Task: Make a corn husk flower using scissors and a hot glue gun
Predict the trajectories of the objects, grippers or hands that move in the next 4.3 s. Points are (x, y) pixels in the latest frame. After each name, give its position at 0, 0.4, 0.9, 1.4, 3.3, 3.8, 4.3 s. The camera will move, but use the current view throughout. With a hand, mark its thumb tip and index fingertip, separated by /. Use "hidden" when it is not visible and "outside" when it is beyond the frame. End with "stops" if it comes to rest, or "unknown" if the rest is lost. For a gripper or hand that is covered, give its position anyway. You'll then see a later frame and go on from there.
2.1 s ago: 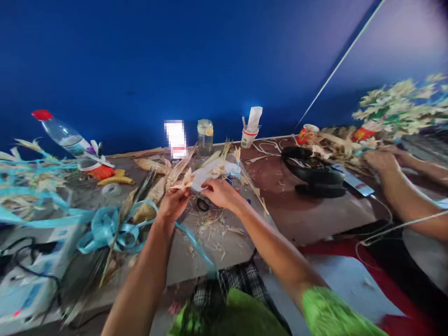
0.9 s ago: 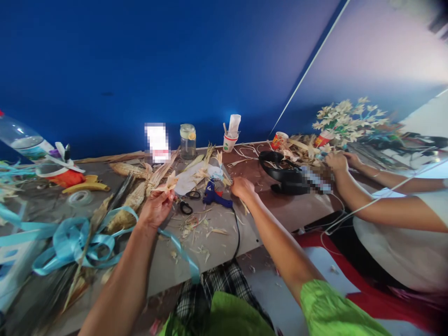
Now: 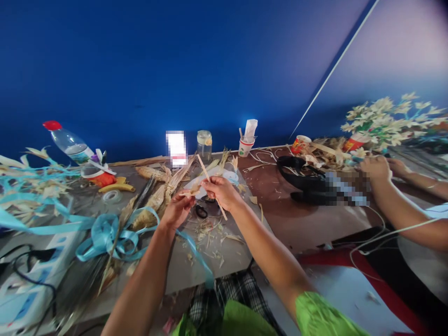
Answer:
thin wooden stick: (212, 187) (214, 183) (214, 191) (213, 193) hidden (206, 198) (209, 203)
left hand: (192, 198)/(191, 198) (189, 193)/(191, 188) (194, 193)/(191, 198) (195, 194)/(193, 199) unknown

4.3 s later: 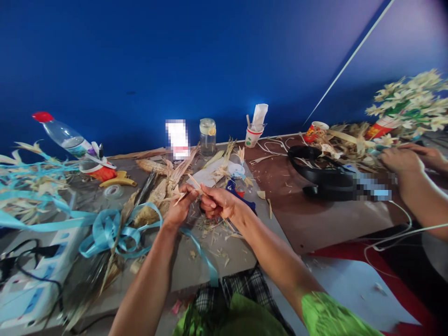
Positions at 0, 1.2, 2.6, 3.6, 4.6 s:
corn husk flower: (186, 190) hidden (180, 188) (193, 189) (198, 185)
thin wooden stick: (212, 200) (209, 192) (251, 162) (264, 176) (264, 176)
right hand: (201, 184)/(214, 202) (198, 181)/(203, 204) (240, 160)/(243, 158) (213, 175)/(214, 179) (212, 175)/(212, 180)

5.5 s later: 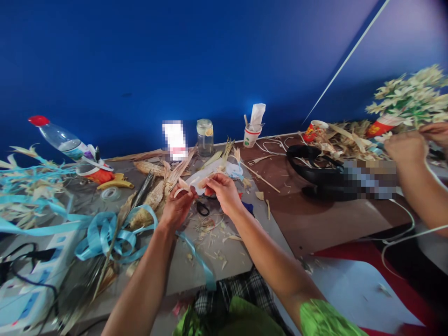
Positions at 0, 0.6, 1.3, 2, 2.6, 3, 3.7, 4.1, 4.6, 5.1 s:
corn husk flower: (189, 187) (191, 197) (192, 187) (200, 195) (198, 194) (198, 194) (192, 189) (188, 186) (188, 187) (185, 185)
blue hot glue gun: (246, 206) (246, 206) (246, 206) (246, 206) (246, 206) (246, 206) (246, 206) (246, 206) (228, 198) (244, 195)
left hand: (193, 194)/(189, 190) (188, 193)/(187, 190) (192, 193)/(188, 189) (196, 200)/(196, 193) (199, 201)/(198, 195) (199, 200)/(198, 196) (194, 194)/(191, 192) (191, 193)/(190, 191) stops
right hand: (205, 179)/(206, 185) (205, 179)/(206, 184) (211, 185)/(212, 189) (208, 182)/(213, 186) (204, 185)/(207, 190) (202, 188)/(206, 192) (210, 173)/(211, 179) (226, 170)/(224, 169) (231, 208)/(233, 197) (246, 197)/(241, 194)

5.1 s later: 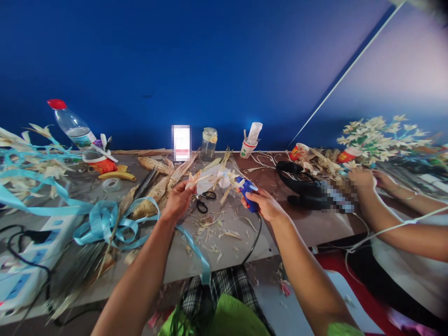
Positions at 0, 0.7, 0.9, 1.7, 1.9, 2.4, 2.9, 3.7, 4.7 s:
blue hot glue gun: (247, 190) (235, 185) (230, 183) (237, 182) (235, 182) (231, 185) stops
right hand: (245, 195)/(240, 193) (227, 187)/(222, 186) (222, 186)/(216, 187) (235, 188)/(222, 190) (231, 189)/(221, 192) (223, 192)/(218, 196) stops

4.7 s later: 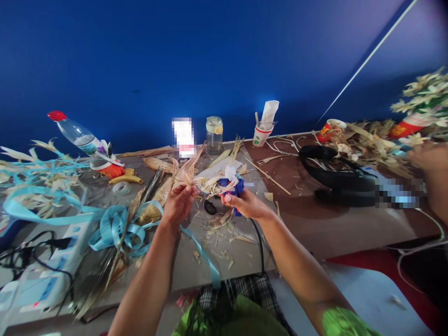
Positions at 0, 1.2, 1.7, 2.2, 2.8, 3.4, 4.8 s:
blue hot glue gun: (233, 190) (236, 188) (238, 187) (237, 188) (238, 187) (238, 188) (206, 197)
right hand: (225, 196)/(224, 200) (227, 193)/(228, 198) (232, 193)/(229, 198) (229, 194)/(228, 199) (230, 193)/(230, 199) (231, 195)/(231, 201) (208, 204)/(212, 196)

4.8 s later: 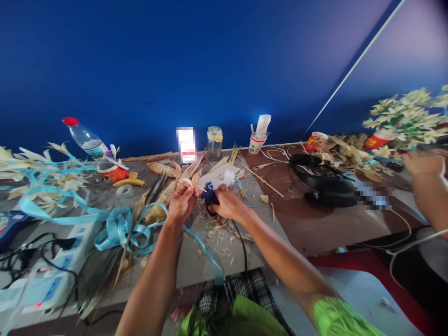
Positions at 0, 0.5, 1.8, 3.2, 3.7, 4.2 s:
blue hot glue gun: (211, 196) (206, 203) stops
right hand: (211, 205)/(214, 198) (202, 176)/(202, 181) (205, 180)/(206, 183) (198, 194)/(188, 184) (200, 190)/(192, 187) (199, 185)/(201, 185)

